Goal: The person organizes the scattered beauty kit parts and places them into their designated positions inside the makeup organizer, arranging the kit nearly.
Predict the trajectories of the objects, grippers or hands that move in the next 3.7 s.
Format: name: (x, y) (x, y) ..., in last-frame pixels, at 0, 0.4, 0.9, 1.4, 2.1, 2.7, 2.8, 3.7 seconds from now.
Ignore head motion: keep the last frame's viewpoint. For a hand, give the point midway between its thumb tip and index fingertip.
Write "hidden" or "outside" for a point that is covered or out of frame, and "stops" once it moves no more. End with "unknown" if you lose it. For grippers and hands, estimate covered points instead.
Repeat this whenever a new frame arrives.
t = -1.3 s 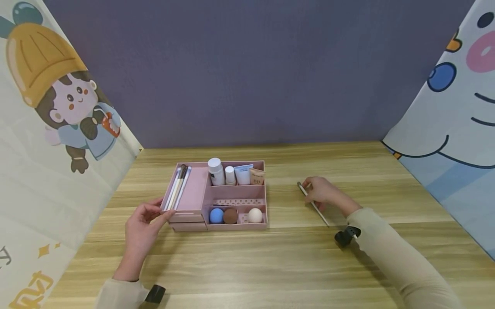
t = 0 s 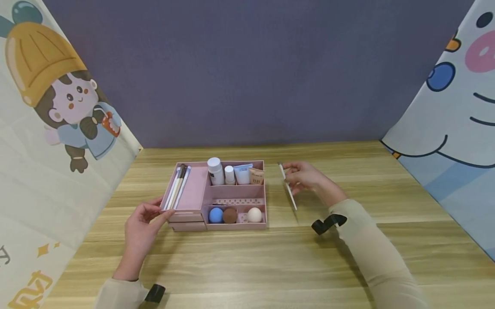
slim white makeup brush: (288, 186) (280, 179) (268, 170) (254, 167) (228, 167) (208, 171) (206, 171) (190, 183)
right hand: (287, 174) (279, 167) (268, 158) (253, 154) (228, 154) (209, 157) (207, 158) (190, 171)

